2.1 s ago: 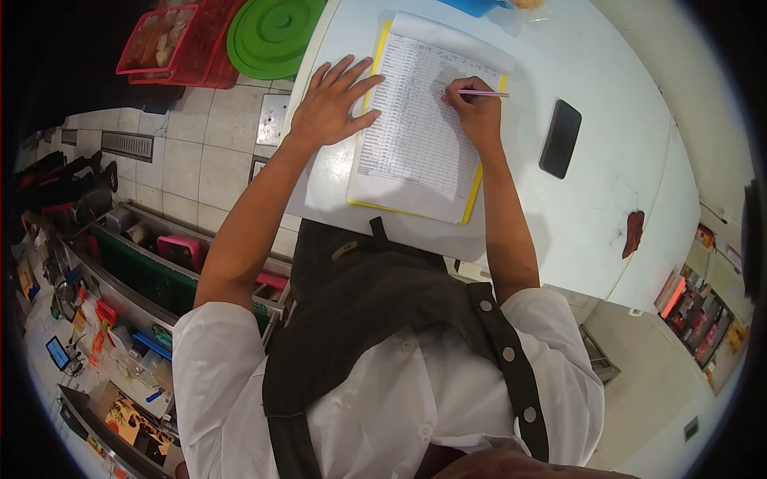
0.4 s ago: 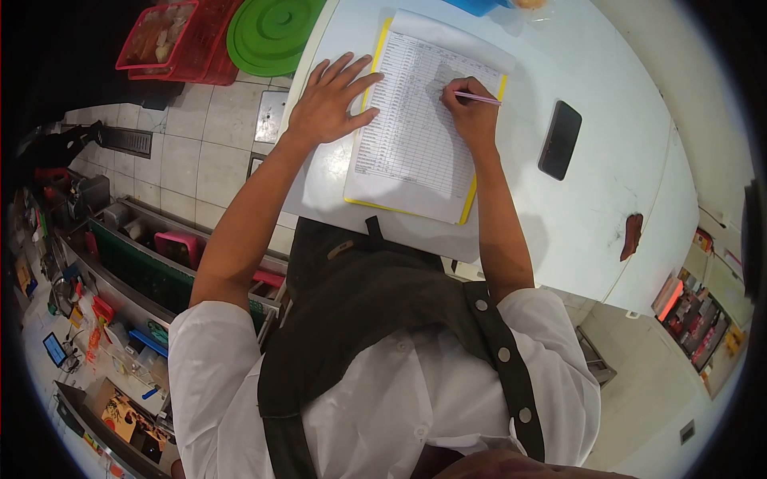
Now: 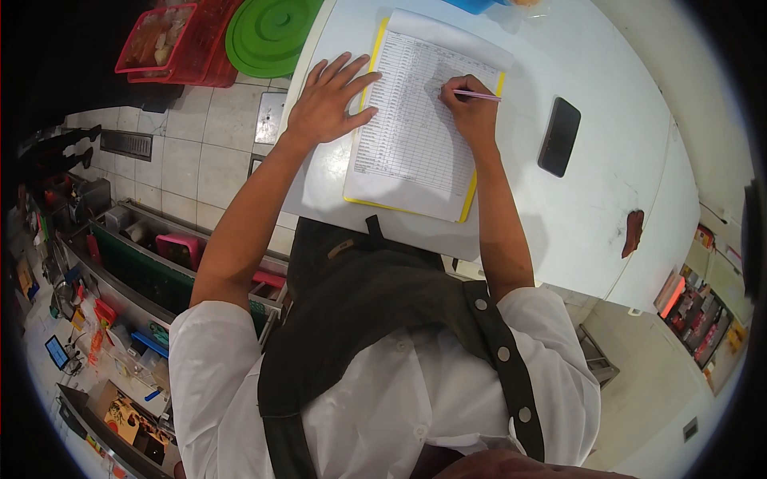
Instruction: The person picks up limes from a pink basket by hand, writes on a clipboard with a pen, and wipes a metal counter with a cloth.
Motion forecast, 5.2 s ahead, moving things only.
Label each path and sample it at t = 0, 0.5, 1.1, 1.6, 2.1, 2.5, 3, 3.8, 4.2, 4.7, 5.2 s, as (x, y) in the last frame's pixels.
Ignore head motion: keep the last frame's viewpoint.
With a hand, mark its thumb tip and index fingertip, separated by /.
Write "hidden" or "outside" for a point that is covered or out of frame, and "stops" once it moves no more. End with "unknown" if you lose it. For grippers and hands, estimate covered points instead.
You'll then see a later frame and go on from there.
pink pen: (475, 95) (517, 134) (502, 134) (502, 134) (502, 134) (502, 134) (517, 135) (511, 144) stops
right hand: (443, 89)/(447, 89) (508, 109)/(509, 99) (507, 193)/(505, 178) (515, 191)/(519, 179) (510, 175)/(513, 165) (514, 167)/(516, 159) (513, 137)/(522, 126) (559, 157)/(578, 159) stops

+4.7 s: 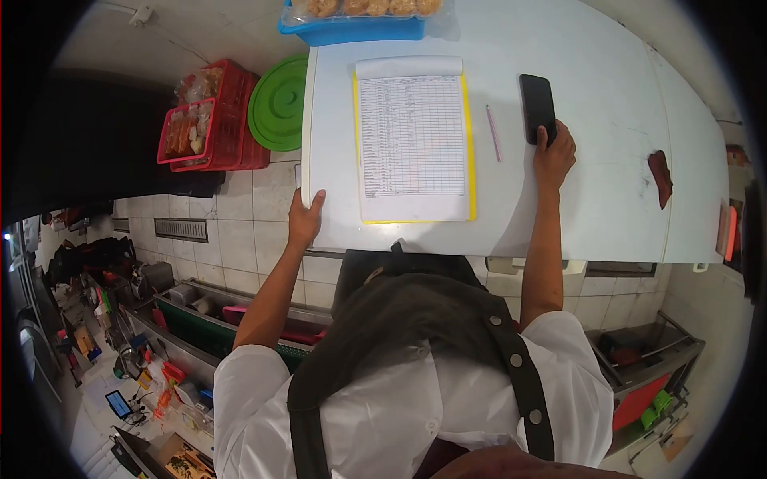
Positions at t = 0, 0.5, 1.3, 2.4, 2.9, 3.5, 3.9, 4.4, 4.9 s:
yellow clipboard with printed sheets: (415, 140) (415, 140) (415, 140) (415, 140) (415, 140) (420, 138) (399, 151) (399, 151) hidden
left hand: (322, 191)/(312, 187) (323, 191)/(311, 187) (161, 427)/(135, 407) (304, 287)/(303, 283) (349, 103)/(328, 83) (390, 54)/(363, 43) (374, 82)/(344, 70) (299, 274)/(282, 264) (296, 318)/(311, 305)
right hand: (542, 127)/(558, 122) (543, 128)/(560, 122) (500, 192)/(520, 183) (507, 163)/(519, 149) (491, 139)/(489, 125) (492, 138)/(488, 128) (496, 135)/(499, 124) (434, 83)/(432, 71) (233, 251)/(223, 253)

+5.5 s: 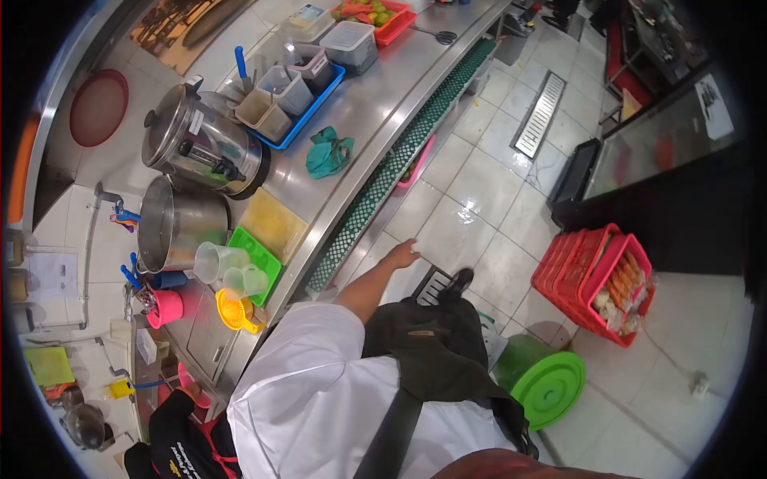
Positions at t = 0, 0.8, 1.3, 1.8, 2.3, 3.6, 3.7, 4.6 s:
teal cloth: (328, 152) (331, 149) (357, 113) (461, 13) (469, 20) (353, 106) (353, 106) hidden
black-handled scissors: (436, 35) (436, 35) (443, 24) (528, 10) (509, 5) (444, 18) (444, 18) hidden
left hand: (420, 256)/(416, 241) (337, 150)/(322, 142) (364, 114)/(347, 108) (469, 16)/(454, 10) (473, 28)/(467, 19) (464, 145)/(458, 157) (494, 136)/(489, 141) (496, 296)/(504, 283)
right hand: (475, 388)/(473, 391) (475, 65)/(471, 59) (452, 30)/(453, 31) (531, 14)/(523, 13) (519, 14)/(508, 10) (458, 63)/(451, 67) (462, 72)/(456, 77) (393, 196)/(394, 191)

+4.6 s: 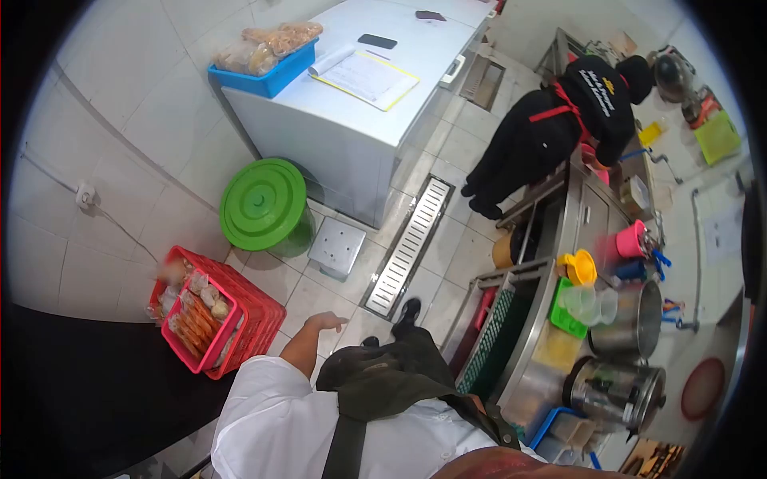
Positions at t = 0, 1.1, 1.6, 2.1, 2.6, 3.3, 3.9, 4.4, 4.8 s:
left hand: (350, 323)/(342, 334) (345, 78)/(328, 74) stops
right hand: (456, 394)/(455, 397) (391, 60)/(388, 55) (368, 43)/(361, 41) (354, 53)/(354, 63) (354, 68)/(355, 69) stops

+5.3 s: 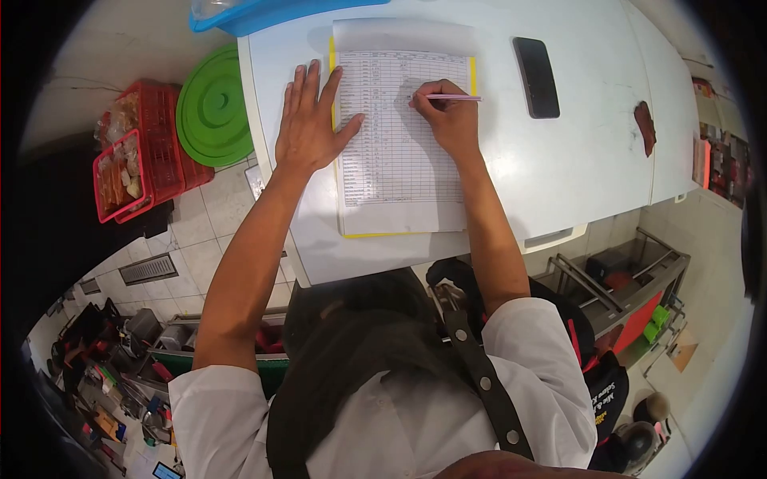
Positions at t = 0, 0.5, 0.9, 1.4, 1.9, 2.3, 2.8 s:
pink pen: (447, 97) (446, 97) (458, 99) (516, 198) (322, 265) (218, 301) hidden
left hand: (358, 115)/(336, 68) (358, 114)/(337, 68) (358, 114)/(336, 68) (359, 111)/(337, 69) (329, 279)/(302, 252) (266, 345)/(270, 338) (234, 355)/(238, 353)
right hand: (416, 97)/(419, 96) (414, 97)/(418, 97) (426, 94)/(428, 93) (519, 184)/(519, 166) (516, 166)/(528, 149) (216, 305)/(220, 297) (208, 270)/(211, 265)

